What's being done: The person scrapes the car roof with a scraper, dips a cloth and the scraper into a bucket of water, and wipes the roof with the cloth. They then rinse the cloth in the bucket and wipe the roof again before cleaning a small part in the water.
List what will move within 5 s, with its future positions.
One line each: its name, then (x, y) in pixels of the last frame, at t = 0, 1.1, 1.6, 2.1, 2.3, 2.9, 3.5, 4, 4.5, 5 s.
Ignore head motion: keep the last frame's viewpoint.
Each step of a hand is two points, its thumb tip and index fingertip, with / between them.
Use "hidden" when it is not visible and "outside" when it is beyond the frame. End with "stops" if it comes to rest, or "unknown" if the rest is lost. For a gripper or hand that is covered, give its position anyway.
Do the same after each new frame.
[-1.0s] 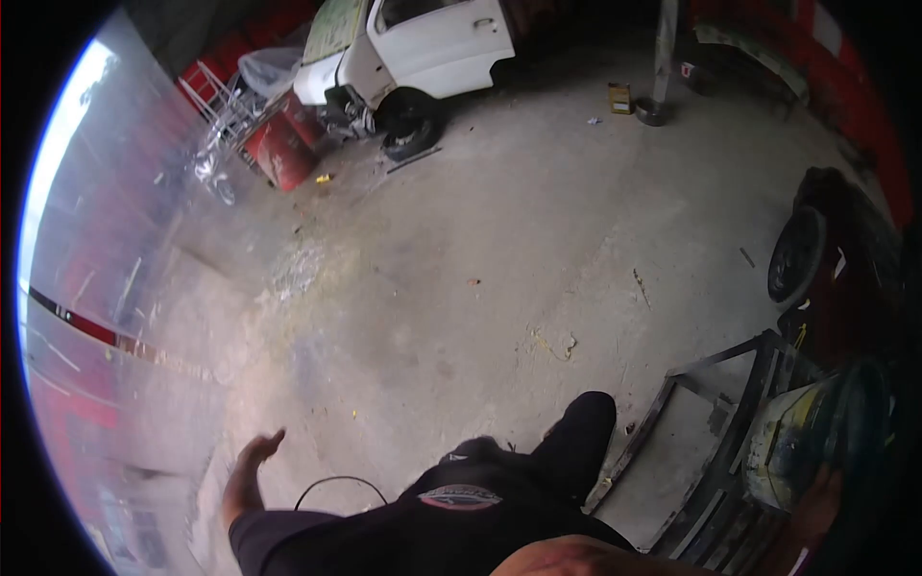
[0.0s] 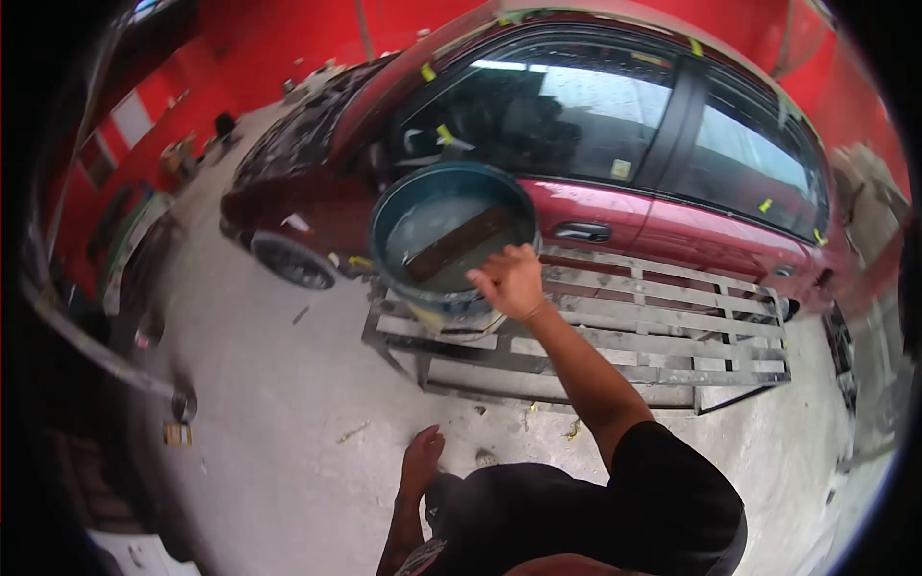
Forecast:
teal bucket of water with wire handle: (452, 235) (452, 235) (452, 235) (456, 235) (455, 238) (502, 252) (752, 426) (836, 448) (874, 414) (891, 355)
left hand: (441, 441)/(437, 429) (377, 287)/(380, 273) (358, 279)/(365, 262) (363, 224)/(373, 224) (366, 204)/(374, 207) (444, 161)/(452, 175) (778, 332)/(766, 341) (842, 442)/(838, 445) (880, 418)/(877, 422) (895, 355)/(892, 357)
right hand: (471, 276)/(490, 283) (517, 320)/(526, 320) (478, 330)/(522, 305) (481, 236)/(501, 221) (476, 189)/(494, 193) (572, 165)/(579, 177) (836, 431)/(826, 434) (848, 507)/(841, 509) unknown

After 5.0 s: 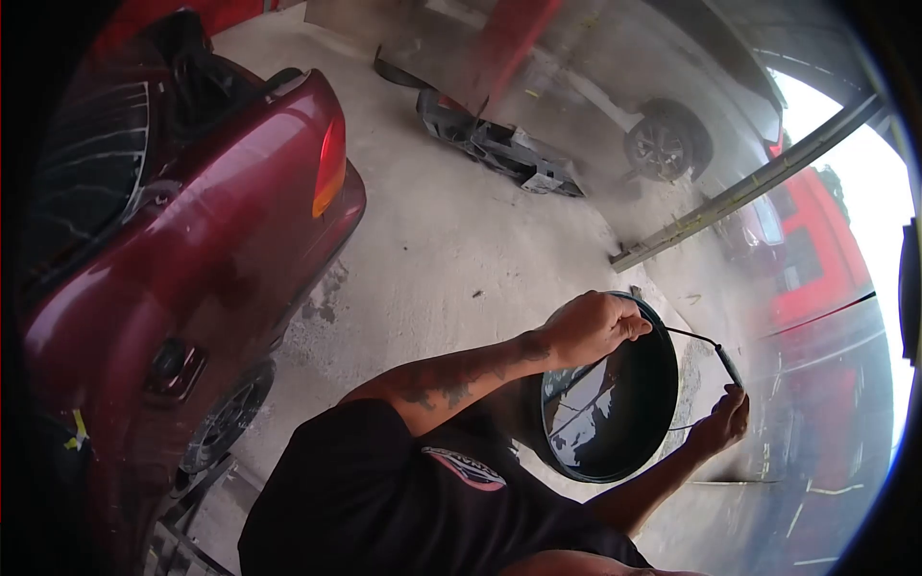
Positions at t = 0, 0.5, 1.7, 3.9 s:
teal bucket of water with wire handle: (602, 390) (491, 70) outside (145, 51)
left hand: (639, 327)/(624, 333) (492, 40)/(488, 49) outside (214, 28)/(221, 28)
right hand: (742, 388)/(725, 387) (575, 45)/(572, 58) outside (135, 58)/(131, 64)

